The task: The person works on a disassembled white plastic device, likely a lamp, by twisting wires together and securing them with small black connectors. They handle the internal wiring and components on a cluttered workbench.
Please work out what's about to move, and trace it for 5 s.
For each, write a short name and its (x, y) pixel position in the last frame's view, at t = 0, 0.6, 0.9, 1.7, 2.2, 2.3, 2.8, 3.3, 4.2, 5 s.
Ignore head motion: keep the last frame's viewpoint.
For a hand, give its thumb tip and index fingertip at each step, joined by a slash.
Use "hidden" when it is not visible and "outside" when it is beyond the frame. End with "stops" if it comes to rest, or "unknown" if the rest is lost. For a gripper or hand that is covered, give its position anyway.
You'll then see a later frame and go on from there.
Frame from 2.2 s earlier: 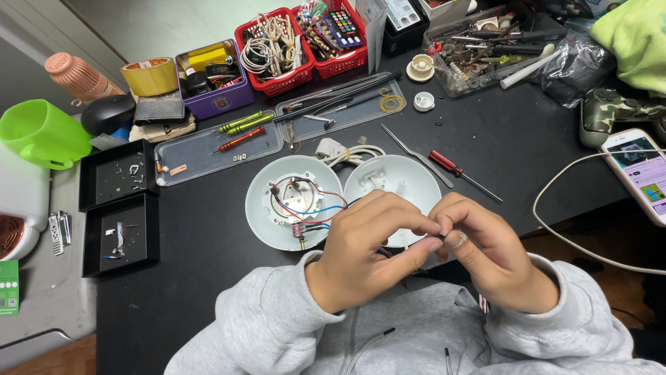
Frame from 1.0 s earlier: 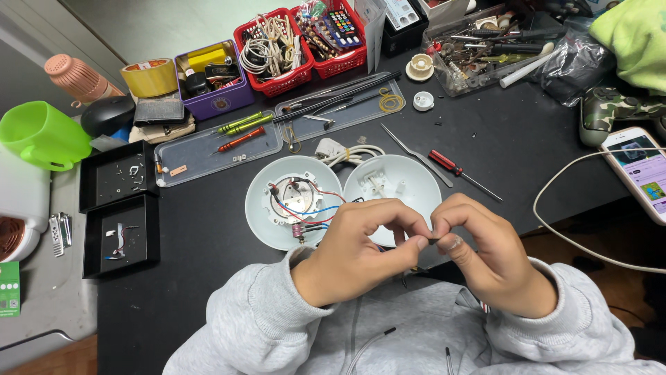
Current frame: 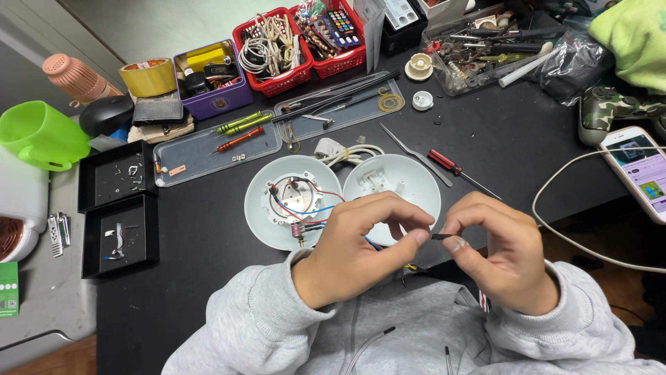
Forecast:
small black piece of electrical tape: (440, 236) (441, 244) (437, 245) (433, 250) (434, 256) (435, 252) (440, 242) (444, 247) stops
thin black lead wire: hidden hidden hidden hidden hidden hidden (415, 244) (412, 246) (387, 253) hidden
left hand: (425, 235)/(427, 226) (434, 247)/(433, 246) (429, 244)/(430, 247) (416, 252)/(420, 256) (412, 261)/(419, 261) (418, 251)/(419, 254) (441, 249)/(427, 247) (439, 255)/(434, 256) (435, 247)/(433, 246) (422, 234)/(434, 250)
right hand: (448, 235)/(450, 237) (443, 244)/(447, 245) (440, 244)/(445, 244) (441, 247)/(447, 253) (441, 250)/(449, 256) (443, 249)/(450, 254) (447, 240)/(452, 243) (445, 245)/(455, 251) (457, 243)/(463, 247) (454, 240)/(456, 245)

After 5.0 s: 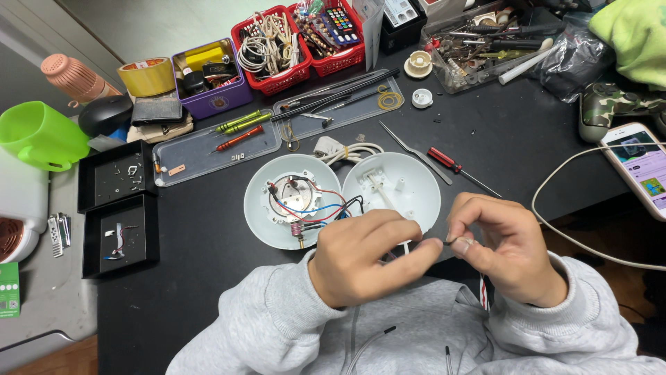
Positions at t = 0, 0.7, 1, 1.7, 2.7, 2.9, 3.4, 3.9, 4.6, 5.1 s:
small black piece of electrical tape: (447, 243) (444, 246) (443, 245) (445, 242) (448, 247) (448, 248) (445, 247) (435, 246) (427, 254) (429, 254)
thin black lead wire: hidden hidden hidden (433, 245) (440, 247) (440, 248) (436, 248) (430, 249) (426, 251) (422, 253)
left hand: (421, 232)/(433, 247) (431, 251)/(426, 243) (426, 247)/(425, 245) (427, 247)/(420, 247) (438, 242)/(428, 246) (434, 241)/(426, 247) (431, 244)/(420, 247) (420, 249)/(418, 252) (414, 259)/(418, 257) (417, 257)/(411, 259)
right hand: (453, 238)/(456, 243) (452, 246)/(456, 249) (451, 243)/(455, 246) (451, 241)/(457, 247) (455, 245)/(460, 247) (455, 248)/(457, 250) (453, 241)/(455, 241) (445, 238)/(446, 239) (437, 246)/(437, 249) (442, 249)/(441, 252)

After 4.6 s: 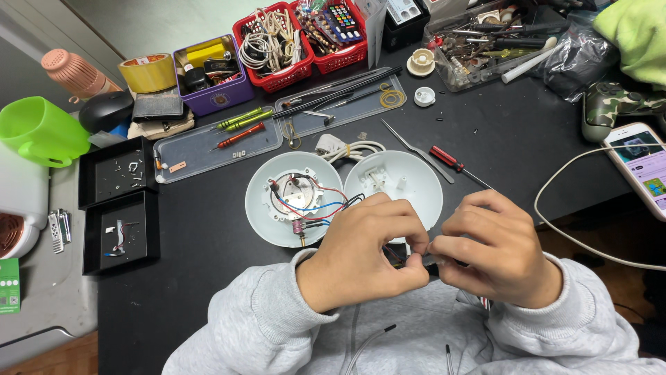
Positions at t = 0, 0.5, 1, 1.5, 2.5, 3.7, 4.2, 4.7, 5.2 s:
small black piece of electrical tape: (428, 253) (430, 253) (433, 254) (446, 255) (438, 261) (442, 242) stops
thin black lead wire: (426, 250) (423, 252) (425, 253) (416, 262) (433, 261) (435, 239) (423, 241) (412, 242) (401, 244)
left hand: (415, 258)/(419, 256) (417, 256)/(411, 258) (416, 257)/(413, 256) (441, 260)/(436, 252) (426, 259)/(423, 264) (429, 245)/(424, 240) (439, 243)/(438, 240) (436, 240)/(429, 242) (430, 238)/(429, 243)
right hand: (438, 245)/(438, 248) (443, 248)/(442, 251) (448, 253)/(445, 252) (461, 249)/(461, 249) (453, 272)/(450, 258) (456, 255)/(453, 241) (453, 257)/(448, 240) (457, 257)/(452, 238) (459, 245)/(458, 239)

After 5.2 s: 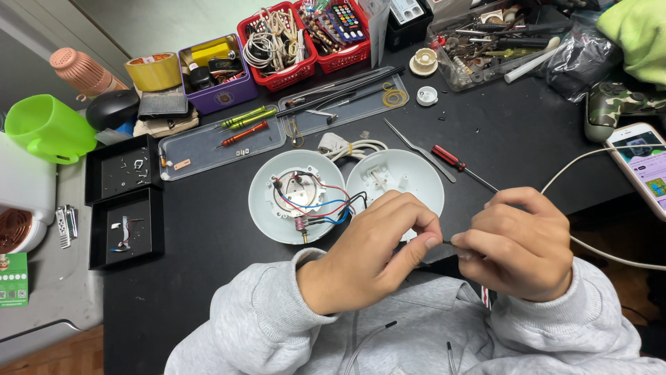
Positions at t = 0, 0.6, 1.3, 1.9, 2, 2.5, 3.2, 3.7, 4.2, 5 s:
small black piece of electrical tape: (447, 242) (453, 243) (455, 235) (455, 245) (455, 245) (459, 235) (454, 236) (455, 239) (454, 239) (468, 259)
thin black lead wire: (404, 243) (402, 245) (394, 246) (387, 247) (387, 247) (390, 247) (431, 229) (431, 230) (431, 231) hidden
left hand: (433, 237)/(432, 241) (434, 237)/(433, 243) (445, 247)/(432, 223) (447, 251)/(439, 253) (446, 249)/(440, 255) (443, 242)/(441, 235) (443, 240)/(433, 239) (441, 239)/(440, 242) (439, 237)/(435, 242) (438, 247)/(428, 248)
right hand: (462, 244)/(461, 238) (466, 241)/(467, 241) (466, 233)/(470, 235) (463, 240)/(470, 242) (466, 238)/(471, 242) (475, 231)/(477, 235) (467, 232)/(471, 235) (466, 233)/(470, 238) (465, 235)/(468, 238) (488, 258)/(490, 253)

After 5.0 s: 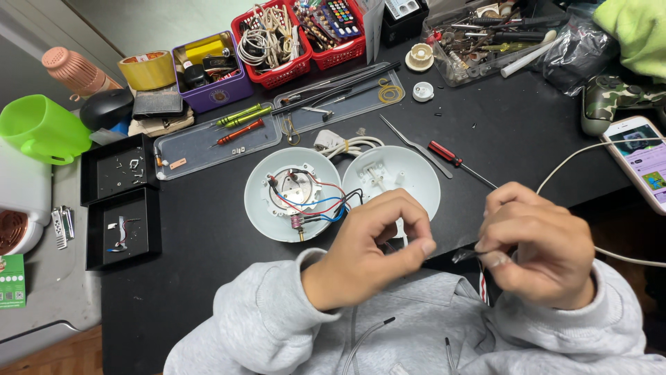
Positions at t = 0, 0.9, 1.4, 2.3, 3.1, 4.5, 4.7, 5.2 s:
small black piece of electrical tape: (464, 254) (454, 252) (451, 251) (446, 257) (464, 257) (441, 222) (441, 225) (431, 229)
thin black lead wire: hidden (444, 255) (442, 254) (435, 256) (426, 262) hidden hidden hidden
left hand: (433, 243)/(424, 244) (433, 249)/(436, 252) (430, 259)/(431, 259) (430, 252)/(424, 257) (449, 272)/(453, 253) (433, 226)/(433, 224) (434, 228)/(433, 224) (426, 224)/(417, 233)
right hand: (485, 253)/(486, 248) (467, 247)/(472, 246) (463, 240)/(468, 244) (461, 270)/(463, 255) (476, 268)/(477, 256) (436, 226)/(446, 229) (446, 226)/(450, 234) (440, 228)/(442, 235)

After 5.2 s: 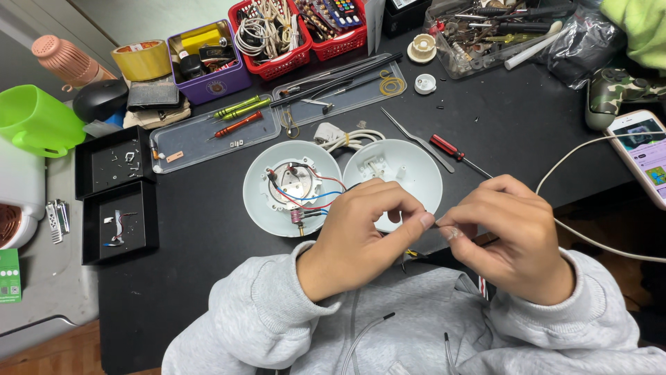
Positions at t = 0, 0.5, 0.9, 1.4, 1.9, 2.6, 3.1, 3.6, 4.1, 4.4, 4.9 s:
small black piece of electrical tape: (435, 223) (439, 227) (437, 223) (439, 224) (438, 230) (441, 233) (445, 220) (447, 218) stops
left hand: (430, 217)/(420, 227) (433, 216)/(426, 233) (429, 212)/(425, 225) (431, 220)/(427, 228) (433, 220)/(428, 237) (436, 224)/(431, 240) (435, 223)/(435, 227) (436, 223)/(442, 224) (435, 222)/(440, 219) (438, 225)/(441, 221) (444, 228)/(444, 224)
right hand: (444, 221)/(446, 229) (453, 230)/(451, 223) (442, 226)/(454, 219) (447, 218)/(449, 229) (453, 220)/(451, 230) (470, 243)/(483, 252) (439, 227)/(456, 224) (440, 226)/(455, 219) (441, 220)/(449, 212) (446, 212)/(449, 212) (460, 209)/(451, 216)

